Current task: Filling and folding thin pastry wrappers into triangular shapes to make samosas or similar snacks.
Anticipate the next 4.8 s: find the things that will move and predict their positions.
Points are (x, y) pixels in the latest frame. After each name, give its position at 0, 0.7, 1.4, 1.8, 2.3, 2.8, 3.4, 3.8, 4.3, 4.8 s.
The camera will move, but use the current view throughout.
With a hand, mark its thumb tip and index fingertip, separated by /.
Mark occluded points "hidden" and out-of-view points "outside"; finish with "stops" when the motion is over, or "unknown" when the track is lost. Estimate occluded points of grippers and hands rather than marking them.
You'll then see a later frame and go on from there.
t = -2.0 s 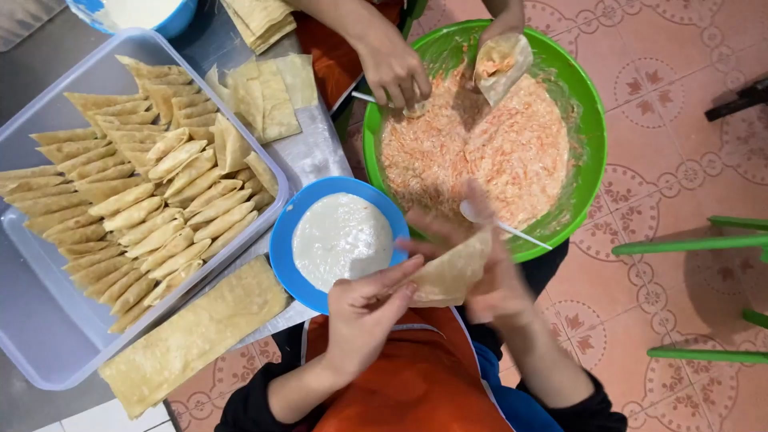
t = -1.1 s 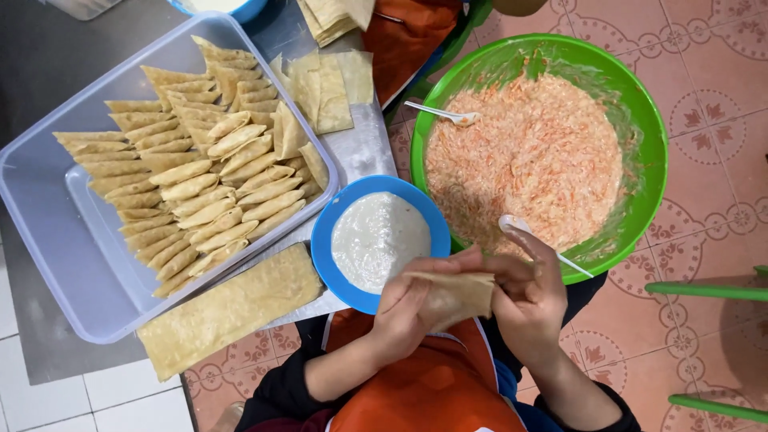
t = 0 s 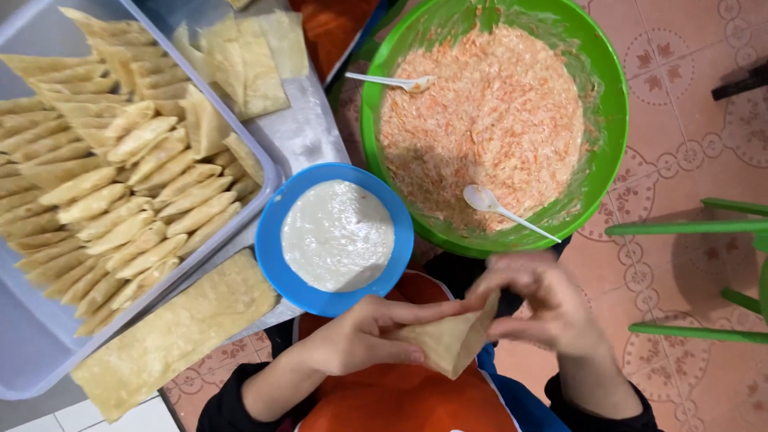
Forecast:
thin pale pastry wrapper: (454, 336) (389, 271) (386, 270) (387, 268) (390, 265) (393, 269) (393, 265) (429, 245) (430, 274) (422, 293)
white plastic spoon: (504, 211) (471, 199) (467, 220) (464, 220) (496, 213) (496, 233) (489, 228) (521, 246) (484, 277) (523, 291)
left hand: (424, 356)/(455, 308) (366, 297)/(358, 240) (364, 293)/(357, 243) (364, 294)/(356, 240) (369, 296)/(358, 241) (369, 297)/(360, 243) (370, 293)/(362, 239) (416, 278)/(411, 229) (405, 300)/(415, 242) (391, 312)/(413, 258)
right hand: (489, 300)/(500, 250) (496, 211)/(490, 208) (491, 227)/(480, 225) (478, 221)/(466, 219) (516, 219)/(503, 212) (520, 228)/(500, 221) (511, 227)/(491, 219) (542, 248)/(530, 236) (518, 281)/(495, 272) (551, 293)/(536, 289)

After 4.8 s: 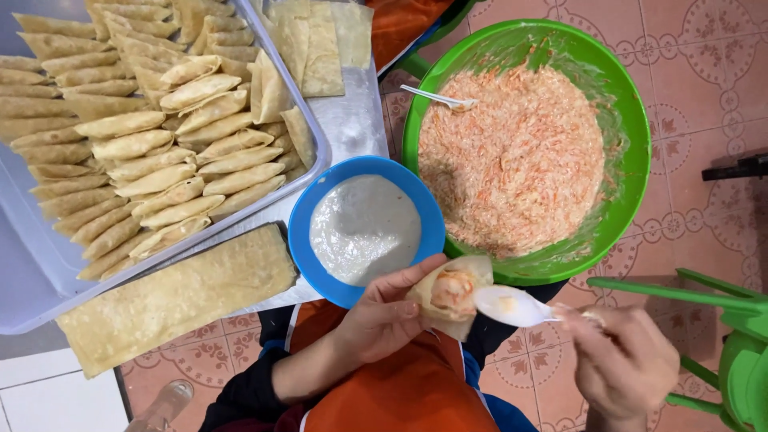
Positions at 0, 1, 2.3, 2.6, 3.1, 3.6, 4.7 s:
thin pale pastry wrapper: (449, 296) (441, 306) (390, 341) (399, 299) (405, 320) (450, 297) (337, 274)
white plastic spoon: (542, 313) (487, 252) stops
left hand: (417, 309)/(442, 261) (415, 319)/(430, 270) (389, 290)/(416, 248) (402, 322)/(404, 230) (402, 331)/(411, 234) (349, 298)/(374, 282) (324, 297)/(342, 267)
right hand: (578, 318)/(565, 312) (491, 314)/(531, 316) (420, 343)/(390, 343) (473, 314)/(531, 273) (434, 291)/(474, 229) (431, 309)/(466, 262) (385, 249)/(384, 211)

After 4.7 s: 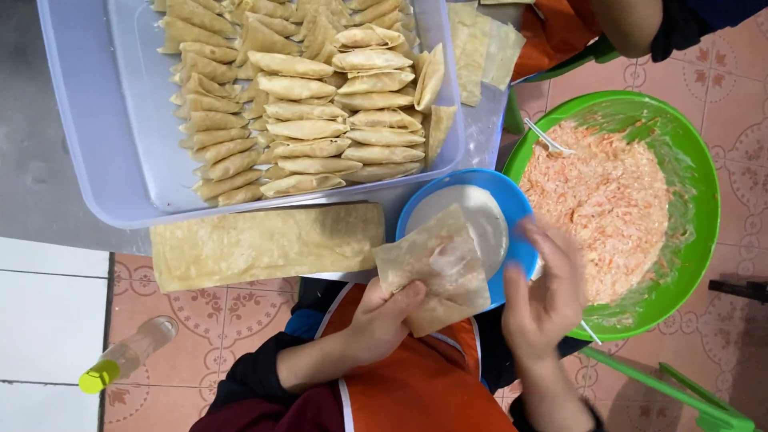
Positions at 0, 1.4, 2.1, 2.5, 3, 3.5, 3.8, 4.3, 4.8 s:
thin pale pastry wrapper: (434, 270) (461, 306) (462, 294) (447, 271) (438, 262) (459, 302) (455, 284) (428, 278) (432, 287)
left hand: (421, 288)/(437, 265) (457, 308)/(434, 306) (476, 306)/(478, 284) (459, 283)/(466, 253) (448, 277)/(450, 241) (467, 317)/(476, 280) (466, 292)/(475, 266) (424, 266)/(437, 221) (437, 283)/(439, 214)
right hand: (515, 264)/(520, 229) (508, 312)/(559, 284) (519, 273)/(509, 266) (528, 307)/(481, 283) (514, 289)/(490, 279) (528, 281)/(510, 251) (486, 289)/(516, 279) (468, 286)/(504, 245) (456, 282)/(466, 241)

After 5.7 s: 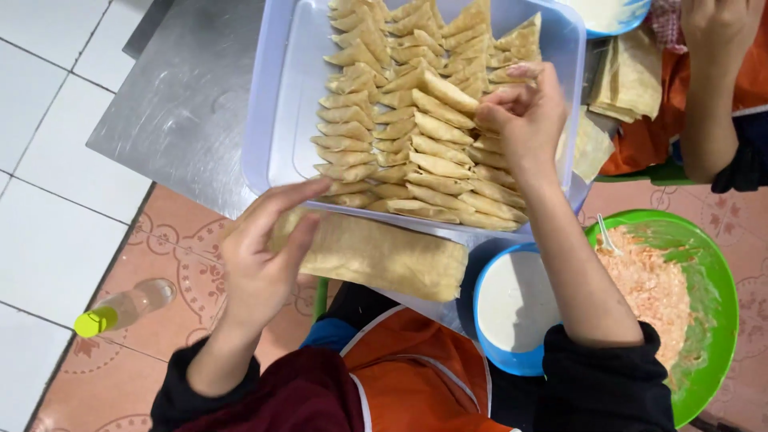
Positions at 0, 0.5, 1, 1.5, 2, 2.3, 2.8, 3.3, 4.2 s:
thin pale pastry wrapper: (372, 253) (372, 253) (356, 249) (375, 263) (377, 270) (367, 253) (582, 357) (532, 397) (575, 412)
left hand: (316, 210)/(321, 185) (257, 226)/(258, 209) (284, 234)/(273, 244) (342, 282)/(328, 269) (383, 294)/(358, 261) (282, 263)/(270, 232) (387, 293)/(393, 261) (515, 378)/(556, 375) (582, 380)/(578, 318)
right hand: (484, 102)/(514, 71) (455, 89)/(469, 32) (403, 310)/(393, 272) (410, 284)/(438, 238) (395, 283)/(426, 236) (417, 269)/(450, 237) (622, 368)/(640, 369) (608, 382)/(633, 353) (581, 413)/(603, 385)

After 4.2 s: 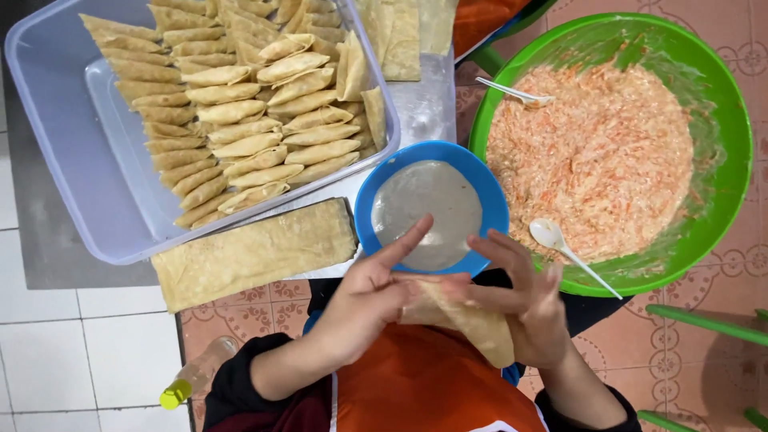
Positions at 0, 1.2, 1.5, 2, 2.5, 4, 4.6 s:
thin pale pastry wrapper: (458, 314) (438, 278) (493, 315) (508, 302) (490, 293) (515, 276) (498, 277)
white plastic spoon: (570, 254) (570, 254) (570, 254) (568, 249) (645, 241) (589, 252) (577, 241)
left hand: (421, 287)/(428, 219) (411, 246)/(429, 220) (478, 334)/(506, 284) (484, 325)/(489, 271) (464, 310)/(465, 261) (490, 294)/(493, 247) (472, 294)/(470, 245)
right hand: (481, 309)/(484, 272) (491, 286)/(533, 261) (523, 299)/(543, 265) (602, 273)/(583, 262) (666, 244)/(663, 256) (618, 265)/(600, 263) (592, 246)/(583, 256)

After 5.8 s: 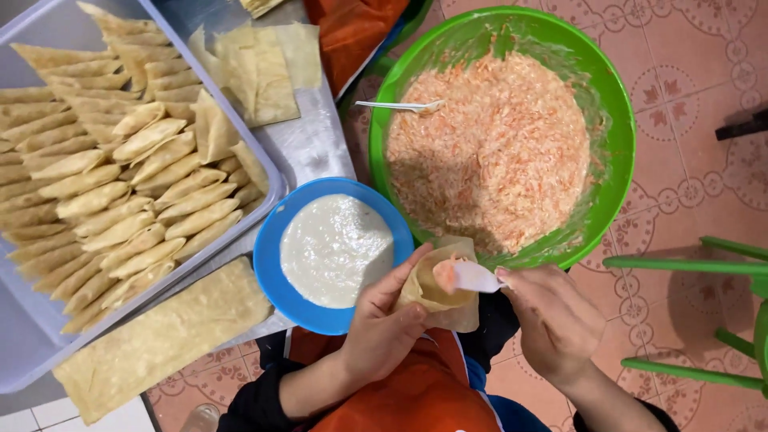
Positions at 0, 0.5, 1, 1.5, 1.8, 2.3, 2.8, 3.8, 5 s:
thin pale pastry wrapper: (442, 290) (435, 310) (434, 301) (432, 305) (428, 308) (417, 317) (408, 293) (398, 340) (264, 289)
white plastic spoon: (494, 283) (522, 318) (492, 317) (495, 246) stops
left hand: (423, 306)/(429, 247) (407, 327)/(429, 269) (427, 332)/(427, 267) (418, 336)/(414, 258) (417, 341)/(418, 283) (411, 347)/(421, 294) (401, 308)/(406, 261) (401, 354)/(407, 253) (263, 307)/(282, 286)
right hand: (510, 287)/(503, 275) (558, 324)/(534, 318) (498, 329)/(490, 311) (507, 320)/(509, 299) (494, 352)/(511, 322) (458, 378)/(466, 350) (454, 380)/(459, 348) (422, 308)/(463, 260) (373, 273)/(326, 263)

